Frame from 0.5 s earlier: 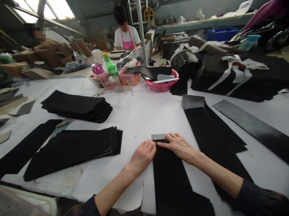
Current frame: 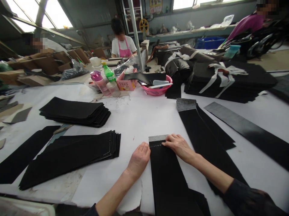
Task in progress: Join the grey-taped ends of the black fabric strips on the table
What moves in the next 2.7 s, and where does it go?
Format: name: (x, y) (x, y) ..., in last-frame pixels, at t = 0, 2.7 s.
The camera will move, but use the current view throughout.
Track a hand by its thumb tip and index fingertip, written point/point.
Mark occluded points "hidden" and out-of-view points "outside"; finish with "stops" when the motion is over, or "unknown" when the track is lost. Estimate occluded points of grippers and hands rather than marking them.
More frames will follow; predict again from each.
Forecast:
black fabric strip with folded end: (169, 181) (92, 154)
left hand: (147, 152)/(151, 147) (40, 163)/(49, 157)
right hand: (167, 145)/(163, 145) (125, 140)/(133, 142)

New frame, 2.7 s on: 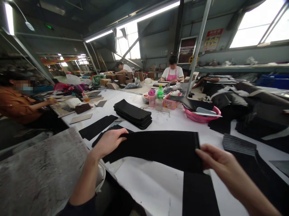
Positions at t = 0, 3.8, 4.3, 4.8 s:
black fabric strip with folded end: (151, 147) (120, 141) stops
right hand: (187, 149)/(189, 154) outside (288, 202)/(286, 199) (258, 194)/(253, 188)

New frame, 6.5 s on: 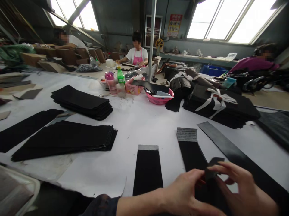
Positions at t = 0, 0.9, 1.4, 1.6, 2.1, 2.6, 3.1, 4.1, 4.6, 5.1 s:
black fabric strip with grey-taped end: (212, 192) (160, 197) (155, 186) (152, 180) (151, 174) (152, 172) (150, 170) stops
left hand: outside/(219, 180) (150, 164)/(155, 163) (141, 155)/(138, 161) (139, 152)/(136, 160) (138, 147)/(137, 154) stops

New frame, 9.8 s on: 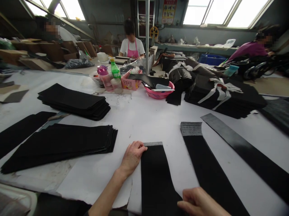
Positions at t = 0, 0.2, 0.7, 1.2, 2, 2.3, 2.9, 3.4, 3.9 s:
left hand: (144, 150)/(147, 151) (144, 150)/(147, 150) (142, 150)/(139, 146) (141, 152)/(141, 150) (141, 170)/(144, 165) (142, 171)/(145, 166) (141, 172)/(148, 166) (146, 147)/(148, 142) (147, 147)/(150, 145)
right hand: (178, 204)/(191, 215) (176, 162)/(179, 169) (160, 153)/(156, 151) (161, 145)/(160, 146) (172, 155)/(173, 157) (167, 161)/(171, 162) (158, 145)/(158, 144) (154, 143)/(154, 142) (155, 144)/(155, 146)

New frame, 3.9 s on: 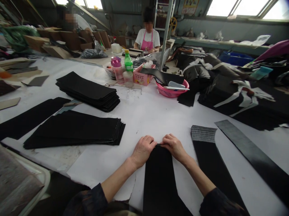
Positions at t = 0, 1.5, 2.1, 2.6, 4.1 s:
left hand: (155, 146)/(157, 145) (156, 149)/(160, 144) (156, 148)/(160, 144) (152, 146)/(154, 146) (143, 147)/(150, 143)
right hand: (162, 144)/(163, 146) (170, 147)/(164, 145) (169, 145)/(163, 141) (162, 147)/(154, 142) (170, 148)/(166, 146)

